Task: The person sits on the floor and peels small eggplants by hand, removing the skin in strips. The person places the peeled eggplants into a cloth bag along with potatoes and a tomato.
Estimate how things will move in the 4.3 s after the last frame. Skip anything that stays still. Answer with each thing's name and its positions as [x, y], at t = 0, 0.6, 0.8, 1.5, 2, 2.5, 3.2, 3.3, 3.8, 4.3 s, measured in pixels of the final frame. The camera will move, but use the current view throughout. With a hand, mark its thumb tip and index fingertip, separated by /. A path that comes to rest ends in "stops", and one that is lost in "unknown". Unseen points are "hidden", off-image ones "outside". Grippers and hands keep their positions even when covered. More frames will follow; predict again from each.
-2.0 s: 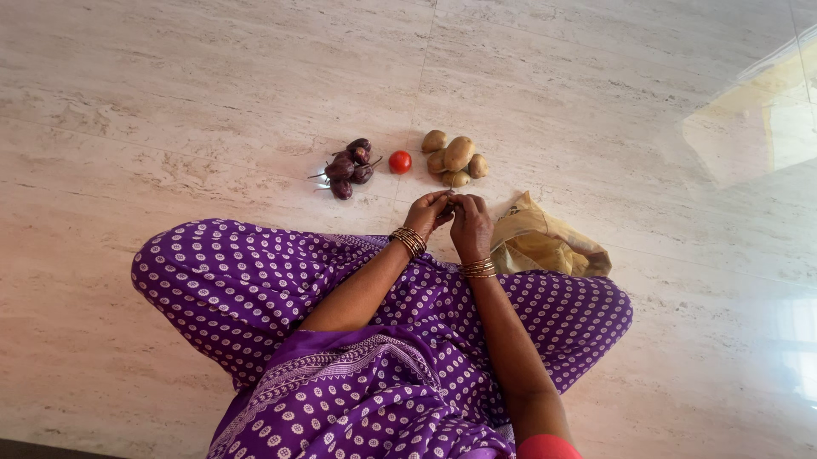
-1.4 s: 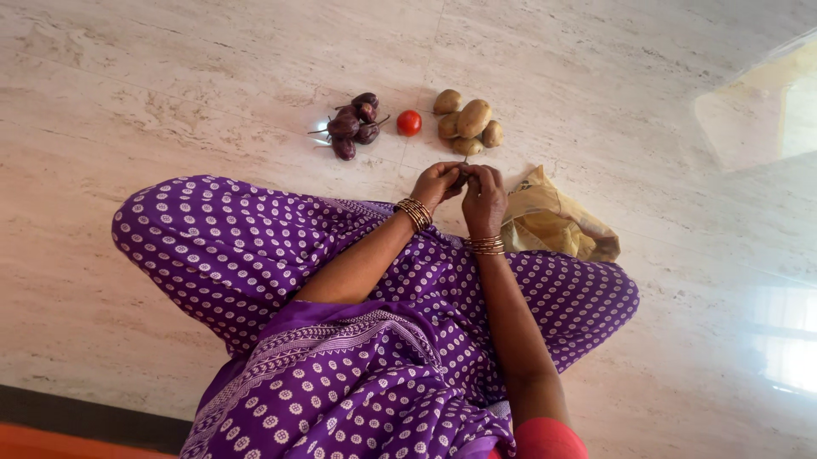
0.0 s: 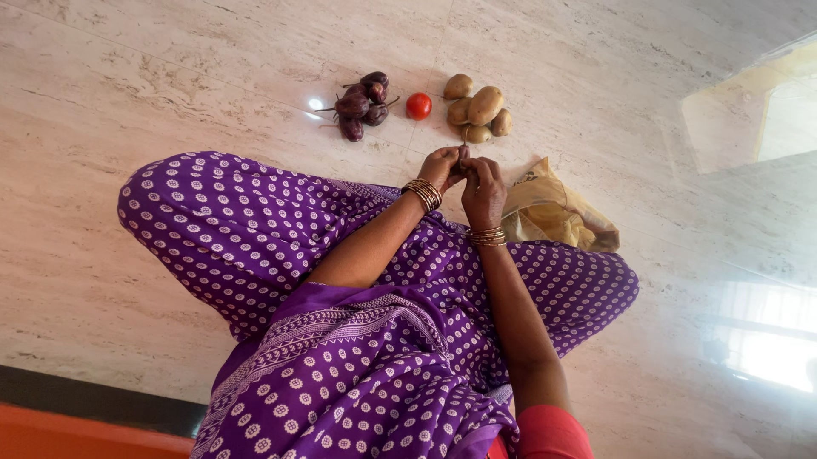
bunch of brown potatoes: [477, 105] [477, 105] [477, 105] [477, 105] [477, 105] [477, 105] [459, 105] [458, 105] [470, 120] [555, 205]
tan cloth bag: [557, 214] [557, 214] [557, 214] [580, 231] [573, 210] [571, 178] stops
small dark green scrub pad: hidden hidden hidden [552, 200] [597, 179] [487, 186] [470, 195] stops
left hand: [457, 148]/[465, 153] [454, 150]/[462, 155] [452, 157]/[460, 161] [504, 234]/[484, 219] [514, 190]/[506, 190] [482, 175]/[467, 173] [441, 121]/[435, 68] [441, 123]/[440, 73] [449, 134]/[467, 98] [537, 213]/[548, 194]
right hand: [472, 169]/[468, 162] [467, 172]/[462, 164] [471, 167]/[466, 157] [533, 206]/[534, 196] [575, 187]/[577, 178] [467, 193]/[467, 190] [452, 126]/[485, 87] [452, 129]/[477, 90] [455, 144]/[474, 100] [551, 220]/[564, 198]

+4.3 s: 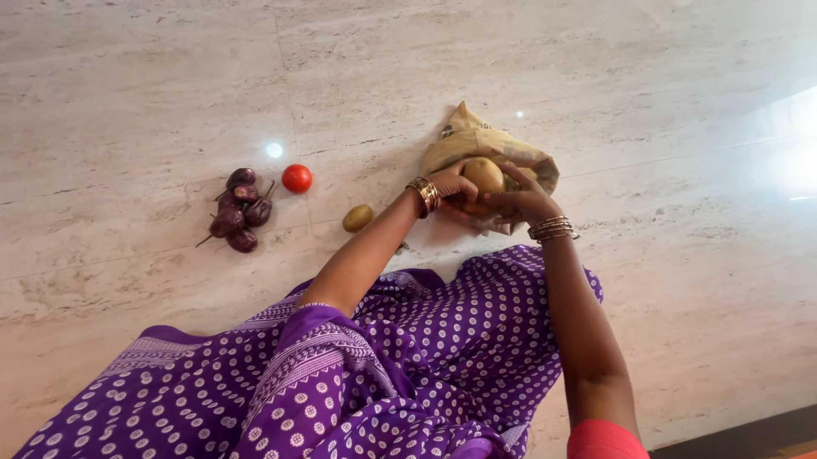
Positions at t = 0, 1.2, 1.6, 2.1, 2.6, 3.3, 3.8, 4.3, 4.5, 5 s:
bunch of purple eggplants: [240, 209] [240, 209] [245, 206] [256, 202] [257, 192] [269, 203] [488, 125] [488, 122] [480, 128] [480, 128]
bunch of brown potatoes: [484, 181] [479, 136] [490, 123] stops
red tomato: [296, 179] [296, 179] [296, 179] [296, 179] [296, 179] [296, 179] [296, 179] [296, 179] [296, 179] [309, 160]
tan cloth bag: [492, 159] [492, 159] [492, 159] [492, 159] [492, 159] [492, 159] [492, 159] [492, 159] [487, 131] [485, 133]
small dark green scrub pad: [402, 247] [402, 247] [402, 247] [402, 247] [402, 247] [402, 247] [402, 247] [402, 247] [402, 247] [409, 216]
left hand: [474, 196]/[480, 161] [369, 170]/[365, 160] [274, 212]/[243, 185] [279, 223]/[236, 182] [286, 227]/[234, 185] [285, 219]/[263, 187] [481, 142]/[486, 109] [460, 124]/[458, 97] [443, 117]/[448, 98] [324, 174]/[311, 143]
right hand: [490, 198]/[494, 161] [478, 149]/[494, 104] [355, 211]/[337, 184] [396, 132]/[403, 122] [288, 203]/[272, 157] [286, 205]/[272, 174] [493, 140]/[503, 107] [509, 126]/[512, 110] [524, 128]/[523, 109] [405, 243]/[395, 219]

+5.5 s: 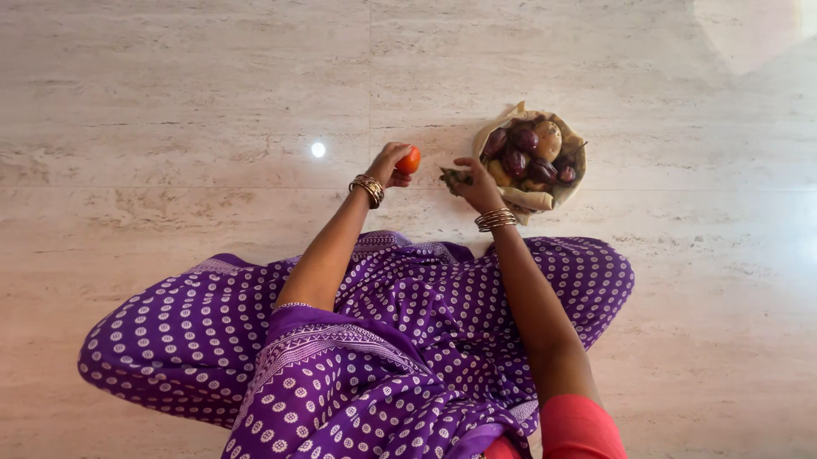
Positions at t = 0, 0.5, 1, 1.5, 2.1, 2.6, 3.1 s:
red tomato: [407, 159] [416, 161] [399, 180] [401, 181] [405, 182] [400, 183] [405, 188]
small dark green scrub pad: [453, 179] [440, 169] [410, 184] stops
left hand: [408, 145]/[407, 146] [398, 141]/[419, 153] [379, 167]/[400, 176] [381, 167]/[396, 174] [384, 167]/[401, 173] [383, 168]/[402, 177] [386, 173]/[406, 184]
right hand: [452, 184]/[454, 165] [438, 173]/[438, 162] [408, 188]/[402, 179] stops

